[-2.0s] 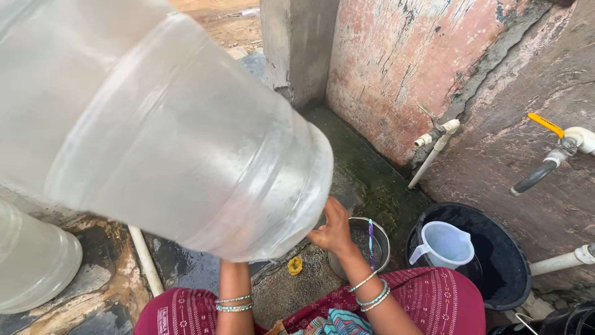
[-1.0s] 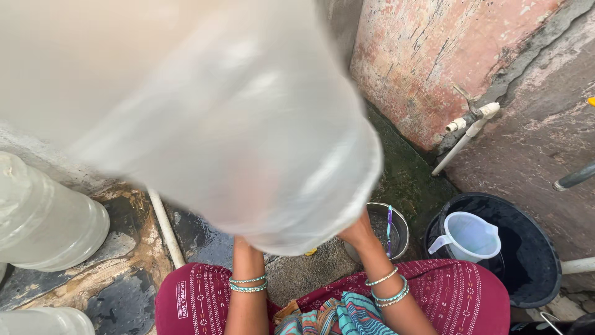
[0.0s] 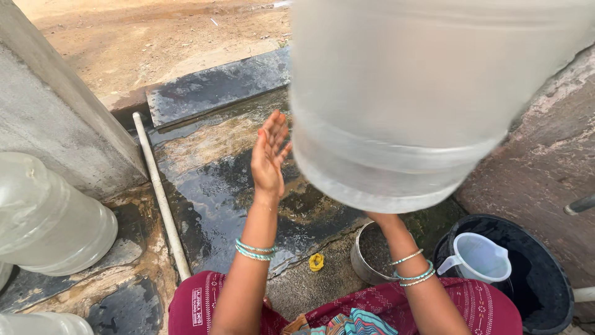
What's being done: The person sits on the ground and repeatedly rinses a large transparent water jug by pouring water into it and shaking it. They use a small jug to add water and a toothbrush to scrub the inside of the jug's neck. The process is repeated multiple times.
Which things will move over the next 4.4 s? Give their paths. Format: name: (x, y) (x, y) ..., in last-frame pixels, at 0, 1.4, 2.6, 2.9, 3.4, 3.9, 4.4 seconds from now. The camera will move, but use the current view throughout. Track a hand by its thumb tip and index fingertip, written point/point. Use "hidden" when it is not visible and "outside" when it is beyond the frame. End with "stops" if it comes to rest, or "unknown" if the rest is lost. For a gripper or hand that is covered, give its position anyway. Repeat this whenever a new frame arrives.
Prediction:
large transparent water jug: (418, 84) (216, 100) (334, 99) (241, 97) (479, 110) (218, 91) (467, 101)
left hand: (259, 136)/(275, 116) (248, 155)/(275, 138) (234, 149)/(257, 129) (210, 161)/(230, 136) (278, 161)/(311, 127) (218, 161)/(242, 142) (277, 165)/(299, 130)
right hand: (349, 195)/(355, 175) (335, 199)/(346, 178) (337, 207)/(343, 187) (330, 205)/(340, 182) (345, 197)/(355, 179) (334, 195)/(349, 171) (339, 193)/(349, 178)

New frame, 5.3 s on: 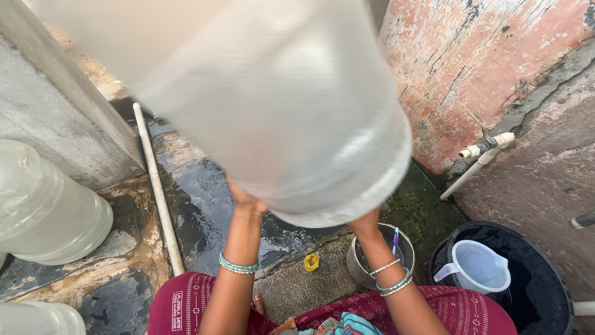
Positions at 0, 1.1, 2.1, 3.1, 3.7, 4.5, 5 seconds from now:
large transparent water jug: (260, 93) (252, 95) (333, 110) (389, 118) stops
large transparent water jug: (40, 320) (40, 320) (40, 320) (40, 320) outside (255, 162) (311, 167)
purple and teal toothbrush: (395, 242) (395, 242) (395, 242) (395, 242) (392, 237) stops
left hand: (234, 152)/(255, 133) (242, 160)/(267, 140) (313, 165)/(356, 171) (140, 199)/(142, 195) outside (234, 131)/(216, 131) (319, 156)/(303, 152)
right hand: (333, 191)/(353, 172) (319, 207)/(327, 191) (356, 116)/(369, 98) unknown

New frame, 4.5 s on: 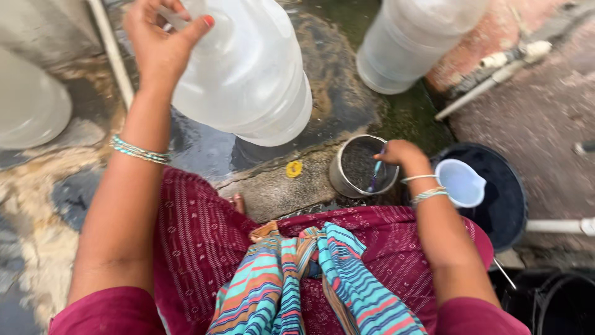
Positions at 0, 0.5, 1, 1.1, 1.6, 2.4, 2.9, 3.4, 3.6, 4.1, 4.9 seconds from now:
large transparent water jug: (240, 73) (312, 86) (314, 100) (314, 101) (322, 121) (319, 105) (316, 108) (320, 115) (317, 118) (311, 116) (312, 121)
purple and teal toothbrush: (378, 166) (378, 167) (408, 82) (441, 45) (343, 97) (349, 66) (345, 66) (354, 68) (333, 82) (365, 63) (328, 75)
left hand: (210, 23)/(183, 18) (324, 72)/(303, 65) (334, 86)/(317, 47) (336, 91)/(320, 52) (343, 136)/(345, 84) (345, 111)/(342, 71) (342, 111)/(335, 73) (340, 118)/(332, 76) (341, 118)/(332, 68) (331, 107)/(326, 66) (324, 120)/(332, 69)
right hand: (375, 158)/(388, 156) (371, 161)/(376, 147) (407, 85)/(427, 54) (444, 50)/(485, 14) (343, 87)/(345, 77) (356, 45)/(355, 49) (350, 50)/(351, 50) (364, 50)/(359, 48) (331, 69)/(334, 70) (384, 47)/(374, 44) (324, 62)/(326, 67)

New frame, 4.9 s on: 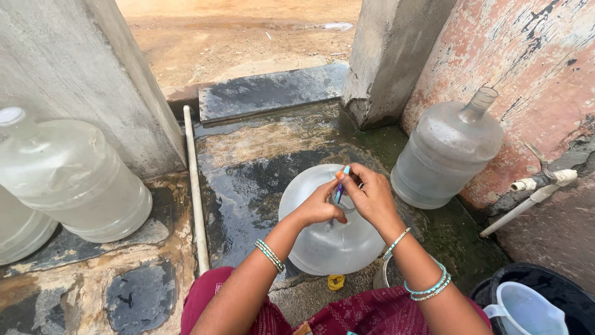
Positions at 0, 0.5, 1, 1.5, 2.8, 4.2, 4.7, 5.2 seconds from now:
purple and teal toothbrush: (342, 184) (358, 175) (362, 176) (352, 186) (376, 181) (370, 182) (368, 181) (365, 187)
left hand: (343, 220)/(351, 178) (345, 214)/(355, 181) (347, 214)/(358, 178) (348, 216)/(358, 176) (353, 221)/(363, 188) (366, 213)/(358, 178) (365, 218)/(364, 184) (369, 220)/(366, 185)
right hand: (339, 175)/(343, 178) (366, 161)/(362, 166) (369, 163)/(365, 168) (356, 172)/(352, 176) (386, 165)/(380, 168) (379, 168)/(375, 172) (377, 166)/(371, 171) (372, 171)/(369, 176)

